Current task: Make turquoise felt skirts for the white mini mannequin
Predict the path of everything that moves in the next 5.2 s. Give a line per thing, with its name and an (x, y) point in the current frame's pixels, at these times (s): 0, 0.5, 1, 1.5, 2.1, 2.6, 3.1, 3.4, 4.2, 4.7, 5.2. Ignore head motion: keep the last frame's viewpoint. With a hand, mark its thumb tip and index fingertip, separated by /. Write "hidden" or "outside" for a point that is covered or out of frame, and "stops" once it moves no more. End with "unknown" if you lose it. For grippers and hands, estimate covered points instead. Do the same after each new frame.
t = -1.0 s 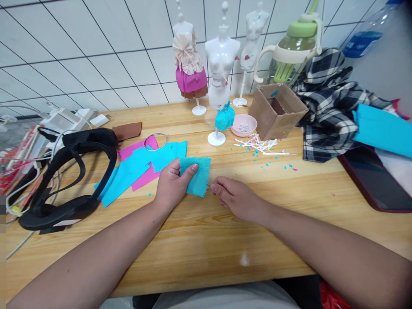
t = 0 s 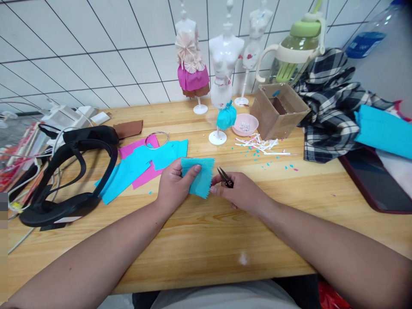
turquoise felt square: (200, 176) (199, 176) (193, 172) (170, 163) (197, 180) (196, 191) (201, 186) (202, 186) (196, 193) (200, 197) (207, 199)
black thread snips: (226, 178) (226, 178) (239, 174) (226, 205) (239, 158) (254, 159) stops
thin white tape roll: (157, 140) (157, 140) (157, 140) (157, 140) (157, 140) (157, 140) (157, 140) (142, 139) (120, 142) (109, 136) (109, 130)
left hand: (201, 166)/(198, 167) (201, 166)/(198, 166) (195, 162)/(194, 163) (171, 152)/(175, 154) (204, 173)/(201, 160) (202, 174)/(202, 166) (146, 151)/(149, 149) (139, 143)/(140, 148) (115, 133)/(123, 129) (125, 134)/(102, 121) (118, 136)/(127, 132)
right hand: (210, 189)/(210, 186) (211, 187)/(212, 187) (224, 170)/(225, 177) (210, 186)/(209, 202) (233, 166)/(232, 156) (228, 178)/(217, 177) (213, 193)/(209, 190) (215, 189)/(209, 187) (216, 194)/(207, 190) (214, 196)/(210, 193) (216, 189)/(206, 183)

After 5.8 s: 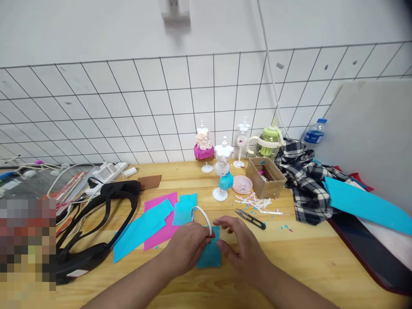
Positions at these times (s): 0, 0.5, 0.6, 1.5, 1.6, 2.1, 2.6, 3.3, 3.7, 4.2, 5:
thin white tape roll: (202, 221) (208, 228) (208, 227) (207, 227) (208, 226) (209, 226) (209, 231) (210, 235) (208, 237) (210, 234) (208, 233)
left hand: (207, 240)/(211, 241) (211, 251)/(224, 241) (212, 250)/(224, 242) (211, 250)/(220, 242) (211, 250)/(221, 240) (211, 249)/(222, 243) (213, 253)/(220, 248) (219, 266)/(222, 254) (214, 255)/(219, 252) (211, 255)/(213, 254) (213, 253)/(213, 253)
right hand: (220, 242)/(217, 226) (216, 245)/(215, 231) (215, 245)/(216, 236) (219, 246)/(218, 241) (219, 247)/(217, 239) (220, 246)/(216, 226) (219, 251)/(214, 234) (217, 252)/(215, 251) (217, 255)/(215, 253) (219, 248)/(216, 241) (218, 247)/(216, 236)

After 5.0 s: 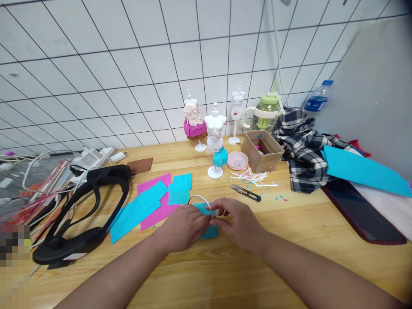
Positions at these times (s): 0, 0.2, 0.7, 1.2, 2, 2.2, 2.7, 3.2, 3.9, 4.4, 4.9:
thin white tape roll: (200, 210) (202, 211) (200, 209) (197, 203) (175, 184) stops
short strip of double-sided tape: hidden hidden hidden (209, 213) (213, 204) (212, 209) (211, 215) (212, 203) (208, 207) (207, 214) (210, 214)
left hand: (208, 227)/(208, 226) (207, 228)/(209, 226) (207, 226)/(210, 222) (199, 213)/(192, 225) (181, 191)/(180, 188) (205, 212)/(209, 214) (208, 214)/(208, 226) (206, 214)/(217, 208) (206, 212)/(210, 215) (208, 215)/(211, 224) (210, 218)/(215, 223)
right hand: (212, 222)/(210, 211) (213, 223)/(214, 217) (216, 215)/(212, 205) (218, 213)/(217, 216) (224, 202)/(226, 208) (221, 206)/(223, 210) (222, 206)/(224, 208) (217, 210)/(213, 209) (213, 219)/(203, 214) (213, 218)/(209, 216) (214, 218)/(210, 217)

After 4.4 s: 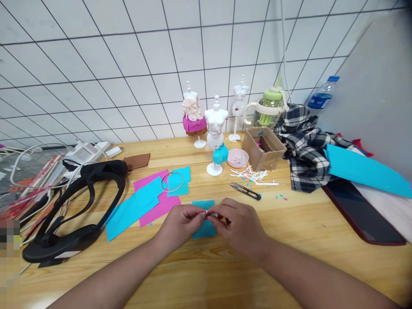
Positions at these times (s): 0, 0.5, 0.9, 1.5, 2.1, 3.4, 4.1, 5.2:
left hand: (207, 213)/(209, 222) (209, 217)/(214, 221) (201, 213)/(210, 216) (207, 216)/(207, 230) (210, 217)/(213, 227) (207, 214)/(211, 225) (209, 218)/(214, 224) (207, 215)/(212, 220)

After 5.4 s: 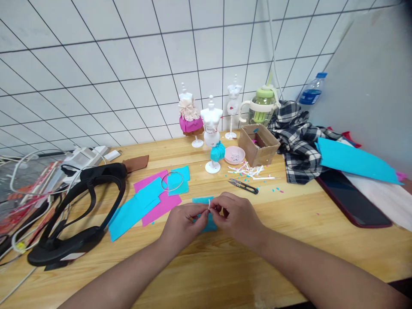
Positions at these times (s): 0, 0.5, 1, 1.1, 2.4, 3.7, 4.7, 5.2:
short strip of double-sided tape: (209, 204) (210, 203) (206, 210) (207, 204) (208, 211) (215, 205) (205, 213) (205, 211)
left hand: (208, 212)/(214, 217) (211, 212)/(218, 214) (205, 211)/(214, 212) (206, 210)/(213, 212) (205, 207)/(209, 211) (208, 217)/(214, 221) (204, 218)/(206, 225) (203, 214)/(200, 221)
right hand: (215, 209)/(212, 209) (215, 209)/(214, 210) (211, 210)/(208, 210) (211, 210)/(208, 208) (211, 215)/(203, 207) (223, 198)/(223, 199) (245, 175)/(240, 174) (213, 221)/(201, 213)

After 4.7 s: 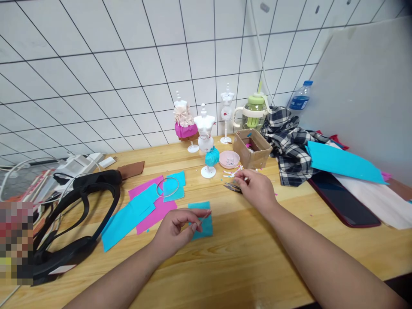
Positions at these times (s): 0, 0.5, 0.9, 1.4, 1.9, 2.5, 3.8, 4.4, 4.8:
short strip of double-sided tape: (200, 220) (200, 217) (199, 215) (199, 213) (206, 213) hidden hidden (206, 213) (206, 216)
left hand: (199, 225)/(201, 232) (197, 220)/(195, 228) (192, 212)/(197, 217) (196, 215)/(201, 219) (188, 208)/(190, 216) (203, 218)/(204, 218) (197, 215)/(203, 205) (203, 212)/(205, 220) (204, 218)/(202, 227)
right hand: (240, 180)/(235, 179) (208, 228)/(196, 220) (198, 229)/(195, 209) (201, 219)/(203, 216) (215, 212)/(213, 216) (215, 212)/(215, 215) (215, 209)/(214, 211) (216, 212)/(215, 215) (222, 212)/(208, 203)

